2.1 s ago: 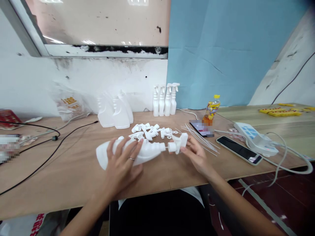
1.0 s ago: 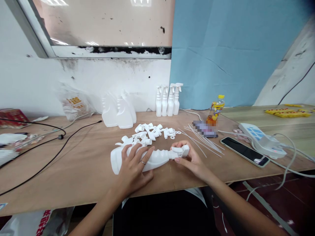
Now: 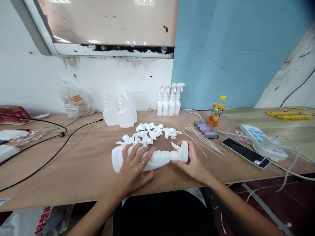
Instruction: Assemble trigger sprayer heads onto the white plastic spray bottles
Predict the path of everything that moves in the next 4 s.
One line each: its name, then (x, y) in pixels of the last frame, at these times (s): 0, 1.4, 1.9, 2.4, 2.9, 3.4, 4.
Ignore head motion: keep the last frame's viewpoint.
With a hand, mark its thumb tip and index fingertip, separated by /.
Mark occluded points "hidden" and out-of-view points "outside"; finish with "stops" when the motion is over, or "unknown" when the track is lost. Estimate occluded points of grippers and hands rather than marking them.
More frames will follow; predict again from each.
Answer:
white plastic spray bottle: (143, 159) (143, 159) (142, 159) (142, 160) (140, 159) (137, 162) (151, 158)
white trigger sprayer head: (182, 152) (181, 158) (182, 153) (182, 155) (182, 156) (179, 158) (197, 148)
left hand: (154, 165)/(161, 150) (154, 166)/(160, 150) (154, 166)/(160, 152) (153, 166)/(159, 152) (163, 166)/(172, 145) (163, 167)/(170, 152) (152, 165)/(155, 144)
right hand: (178, 159)/(182, 146) (177, 163)/(174, 156) (174, 160)/(177, 157) (174, 163)/(175, 155) (172, 166)/(173, 156) (171, 168)/(175, 161) (189, 157)/(188, 149)

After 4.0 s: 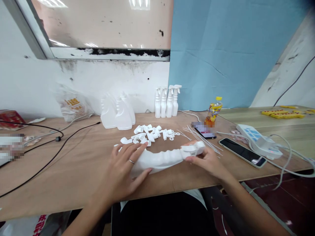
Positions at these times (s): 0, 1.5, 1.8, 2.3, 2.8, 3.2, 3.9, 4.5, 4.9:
white plastic spray bottle: (149, 161) (153, 106) stops
white trigger sprayer head: (193, 149) (153, 90) stops
white trigger sprayer head: (147, 144) (147, 144) (147, 144) (146, 145) (161, 165) (160, 168) (162, 167) stops
small white ring washer: hidden hidden (178, 133) (176, 134) (177, 134) (160, 162) hidden hidden hidden
left hand: (150, 168)/(153, 146) (159, 109)/(157, 109) (159, 117)/(157, 116) (152, 149)/(153, 149) (158, 171)/(161, 168) (158, 172)/(162, 164) (162, 174)/(167, 164) (159, 173)/(164, 164) (158, 175)/(165, 163)
right hand: (187, 159)/(186, 150) (191, 136)/(190, 139) (185, 136)/(180, 133) (183, 139)/(179, 139) (183, 135)/(179, 136) (172, 166)/(164, 165) (167, 174)/(164, 168) (207, 149)/(206, 152) (211, 153)/(208, 155)

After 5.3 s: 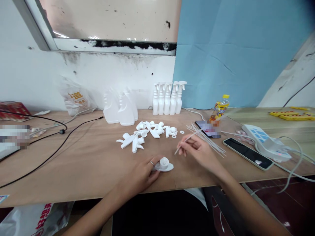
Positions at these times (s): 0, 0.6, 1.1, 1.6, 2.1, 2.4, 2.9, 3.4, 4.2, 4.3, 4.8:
white plastic spray bottle: (125, 113) (125, 113) (125, 113) (125, 113) (126, 112) (128, 111) (127, 125) (127, 134) (149, 154) stops
white trigger sprayer head: (165, 165) (164, 164) (163, 165) (166, 163) (219, 133) (229, 127) (235, 126) (247, 126) (190, 141) (188, 142) (187, 147)
thin translucent dip tube: (189, 138) (182, 143) (169, 128) (184, 115) (188, 126) (181, 124) (183, 125) (195, 124) hidden hidden hidden
left hand: (161, 171)/(167, 161) (161, 171)/(168, 160) (162, 171)/(167, 161) (174, 162)/(172, 158) (137, 108)/(124, 100) (138, 114)/(128, 104) (136, 134)/(136, 120) (138, 142)/(140, 127) (153, 165)/(168, 151) (153, 165)/(166, 151) (153, 165)/(166, 154)
right hand: (185, 144)/(185, 144) (170, 156)/(169, 159) (165, 159)/(170, 165) (174, 174)/(166, 153) (216, 137)/(217, 129) (233, 130)/(229, 124) (239, 128)/(232, 124) (254, 127)/(250, 124) (191, 145)/(187, 139) (188, 148)/(184, 141) (183, 150)/(184, 145)

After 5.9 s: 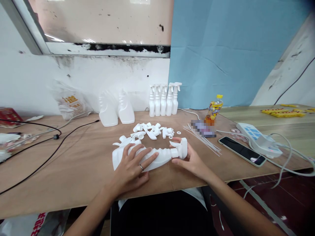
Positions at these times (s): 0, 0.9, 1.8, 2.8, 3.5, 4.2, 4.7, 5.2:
white plastic spray bottle: (143, 159) (139, 161) (145, 158) (193, 104) (184, 105) (182, 104) stops
white trigger sprayer head: (181, 149) (178, 152) (186, 148) (217, 83) (191, 86) (185, 86) stops
white trigger sprayer head: hidden hidden hidden hidden (133, 144) (138, 149) (157, 161) (161, 164)
left hand: (149, 168)/(162, 155) (165, 169)/(168, 144) (158, 162)/(161, 141) (157, 157)/(160, 143) (145, 157)/(143, 155) (138, 154)/(142, 153) (153, 161)/(159, 157) (159, 167)/(164, 156)
right hand: (176, 159)/(177, 142) (173, 159)/(174, 154) (183, 156)/(182, 148) (191, 112)/(199, 103) (186, 108)/(190, 103) (183, 114)/(185, 109) stops

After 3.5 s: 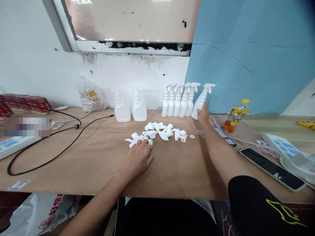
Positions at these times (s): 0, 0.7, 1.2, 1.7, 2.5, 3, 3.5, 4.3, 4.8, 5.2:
white trigger sprayer head: (209, 87) (201, 86) stops
white trigger sprayer head: (144, 142) (148, 147) (168, 162) (171, 166) stops
thin translucent dip tube: hidden hidden hidden hidden hidden hidden hidden (213, 142) (211, 124) (175, 132)
small white ring washer: (192, 136) (192, 136) (192, 136) (192, 136) (187, 155) (175, 159) hidden hidden hidden hidden
left hand: (155, 157)/(154, 154) (149, 152)/(153, 152) (165, 162)/(171, 159) (170, 170)/(176, 159) (169, 170)/(173, 152) (170, 170)/(177, 160) (171, 171)/(178, 166) (170, 170)/(176, 164) (170, 171)/(177, 157) (170, 171)/(177, 158)
right hand: (201, 110)/(206, 105) (197, 116)/(200, 111) (197, 116)/(201, 111) (199, 115)/(198, 111) (193, 158)/(187, 158) (182, 173)/(176, 160) (181, 172)/(176, 166) (229, 153)/(228, 155) (217, 140)/(215, 139) (179, 143)/(176, 143)

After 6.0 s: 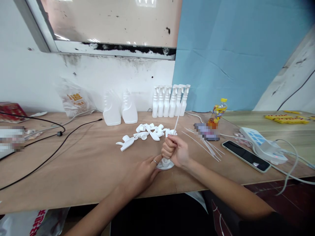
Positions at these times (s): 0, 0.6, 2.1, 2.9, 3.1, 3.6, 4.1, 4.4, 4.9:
white plastic spray bottle: (129, 111) (129, 111) (129, 111) (130, 110) (135, 108) (131, 119) (148, 133) (150, 154) (149, 157)
white trigger sprayer head: (165, 164) (166, 164) (172, 168) (210, 145) (221, 145) (237, 148) (203, 145) (190, 151) (188, 152)
thin translucent dip tube: (176, 125) (173, 125) (166, 135) (187, 134) (186, 129) (188, 123) (182, 141) hidden hidden
left hand: (163, 169)/(168, 158) (163, 169)/(168, 159) (176, 167)/(175, 163) (142, 109)/(129, 103) (147, 112)/(138, 99) (140, 127)/(143, 113) (149, 144)/(164, 131) (155, 166)/(170, 153) (154, 167)/(168, 156)
right hand: (171, 136)/(180, 148) (170, 137)/(179, 148) (182, 165)/(169, 160) (204, 148)/(210, 141) (215, 145)/(218, 139) (234, 148)/(238, 143) (200, 148)/(200, 145) (190, 155)/(186, 150) (184, 157)/(187, 149)

